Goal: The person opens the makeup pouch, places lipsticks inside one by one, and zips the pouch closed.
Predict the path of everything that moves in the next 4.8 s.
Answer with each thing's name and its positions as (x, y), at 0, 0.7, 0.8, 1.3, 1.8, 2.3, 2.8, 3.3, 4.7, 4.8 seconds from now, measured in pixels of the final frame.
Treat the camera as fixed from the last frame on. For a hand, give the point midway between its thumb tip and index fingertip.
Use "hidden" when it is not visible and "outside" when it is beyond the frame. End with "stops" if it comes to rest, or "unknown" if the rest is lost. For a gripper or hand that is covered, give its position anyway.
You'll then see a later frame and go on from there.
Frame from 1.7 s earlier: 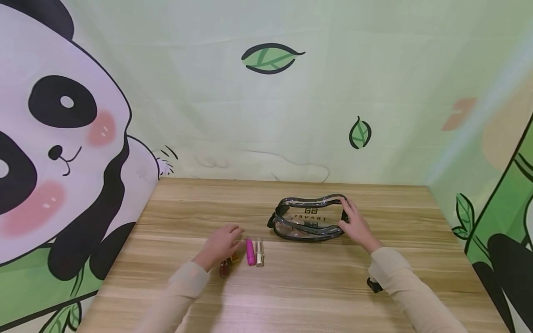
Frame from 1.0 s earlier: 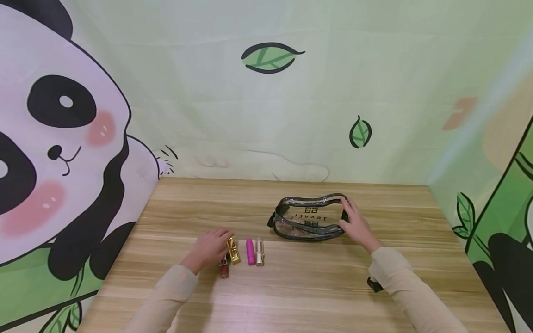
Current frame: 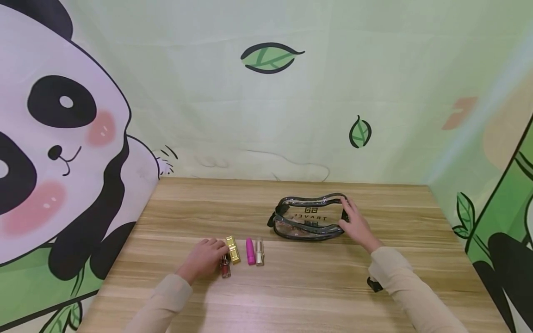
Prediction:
red lip gloss with silver cap: (225, 265) (229, 262) (229, 262) (232, 259) (237, 252) (244, 245) (254, 236) (268, 228) (304, 211) (305, 211)
left hand: (224, 247) (223, 250) (223, 250) (225, 249) (229, 243) (235, 236) (246, 229) (258, 222) (289, 207) (290, 207)

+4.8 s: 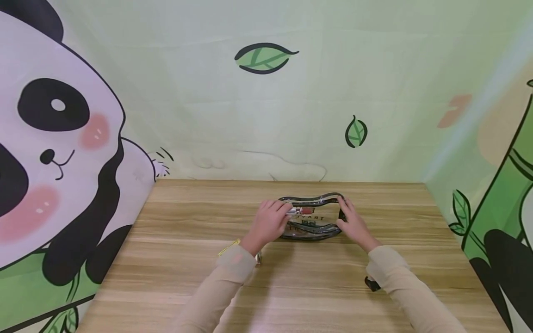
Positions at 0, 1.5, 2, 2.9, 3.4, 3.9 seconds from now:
red lip gloss with silver cap: (301, 211) (309, 216) (307, 225) stops

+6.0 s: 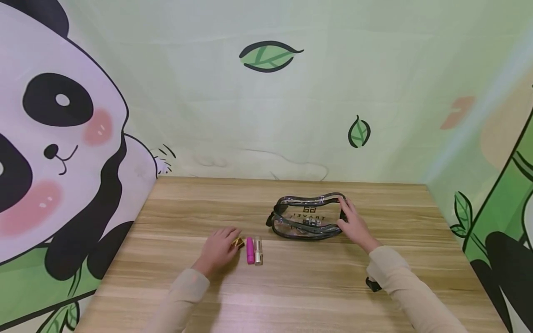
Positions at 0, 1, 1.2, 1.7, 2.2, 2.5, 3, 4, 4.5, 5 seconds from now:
square gold lipstick: (237, 244) (234, 248) (233, 248) (233, 248) (233, 248) (233, 248) (232, 247) (235, 234) (239, 227) (246, 221)
left hand: (239, 232) (232, 242) (230, 244) (230, 244) (228, 245) (227, 245) (226, 244) (228, 233) (232, 227) (238, 221)

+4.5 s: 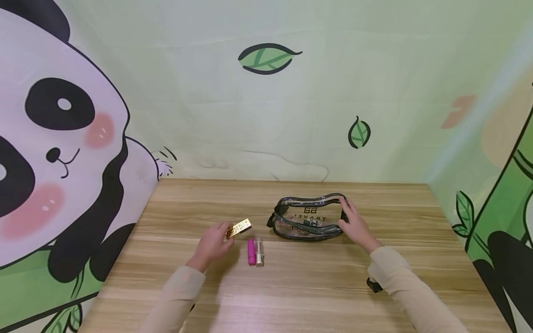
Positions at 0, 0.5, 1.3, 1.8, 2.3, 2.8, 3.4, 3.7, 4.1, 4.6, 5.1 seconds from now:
square gold lipstick: (239, 228) (246, 222) (261, 213) (274, 210) (284, 209) (294, 209) (300, 212) (302, 213) (303, 214) (304, 214) (301, 217)
left hand: (233, 228) (239, 222) (253, 214) (264, 210) (273, 208) (282, 207) (288, 209) stops

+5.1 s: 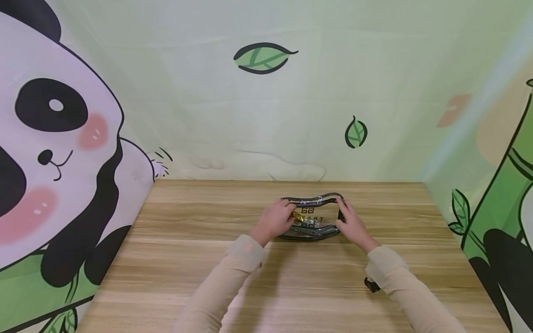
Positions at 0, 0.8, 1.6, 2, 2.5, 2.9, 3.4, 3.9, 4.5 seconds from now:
left hand: (289, 209) (289, 210) (280, 211) (273, 210) (262, 218) (257, 226) (249, 236) (248, 240) (245, 246)

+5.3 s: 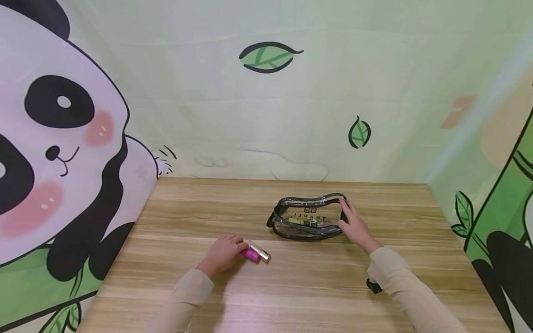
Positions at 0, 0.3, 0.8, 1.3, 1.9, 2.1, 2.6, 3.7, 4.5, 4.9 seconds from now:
bright pink lipstick: (249, 254) (251, 251) (253, 242) (253, 230) (262, 219) (268, 218) (283, 216) (303, 216) (307, 216) (308, 217)
left hand: (245, 244) (245, 242) (247, 235) (249, 225) (257, 216) (262, 214) (276, 212) (293, 210) stops

